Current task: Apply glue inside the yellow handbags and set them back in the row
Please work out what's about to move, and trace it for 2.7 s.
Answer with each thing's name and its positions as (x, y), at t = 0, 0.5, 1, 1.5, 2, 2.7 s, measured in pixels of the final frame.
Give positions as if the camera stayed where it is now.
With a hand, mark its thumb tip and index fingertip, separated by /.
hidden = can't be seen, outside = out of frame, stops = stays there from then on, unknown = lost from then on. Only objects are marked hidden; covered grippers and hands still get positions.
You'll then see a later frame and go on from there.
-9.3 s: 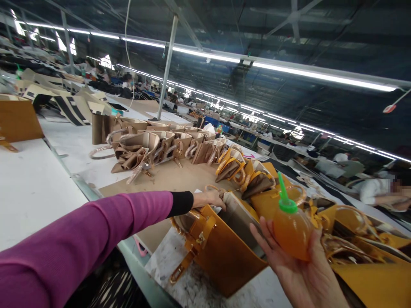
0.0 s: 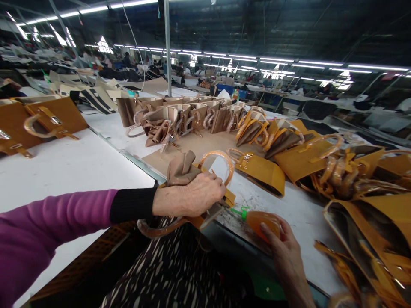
glue bottle with green nozzle: (262, 225) (262, 229) (259, 234) (255, 242) (255, 251) (252, 254)
right hand: (263, 223)/(268, 215) (264, 225)/(266, 217) (260, 229)/(263, 221) (256, 236)/(260, 225) (256, 249)/(255, 234) (253, 251)/(253, 239)

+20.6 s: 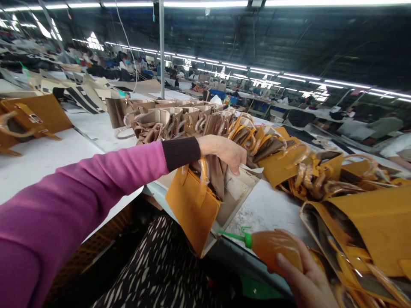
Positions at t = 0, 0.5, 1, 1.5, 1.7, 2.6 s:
glue bottle with green nozzle: (275, 250) (268, 219) (256, 201) (252, 202) (252, 205) (251, 214)
right hand: (278, 248)/(276, 233) (271, 214)/(270, 210) (253, 199)/(264, 195) (250, 200)/(259, 195) (250, 202)/(257, 198) (250, 209)/(254, 205)

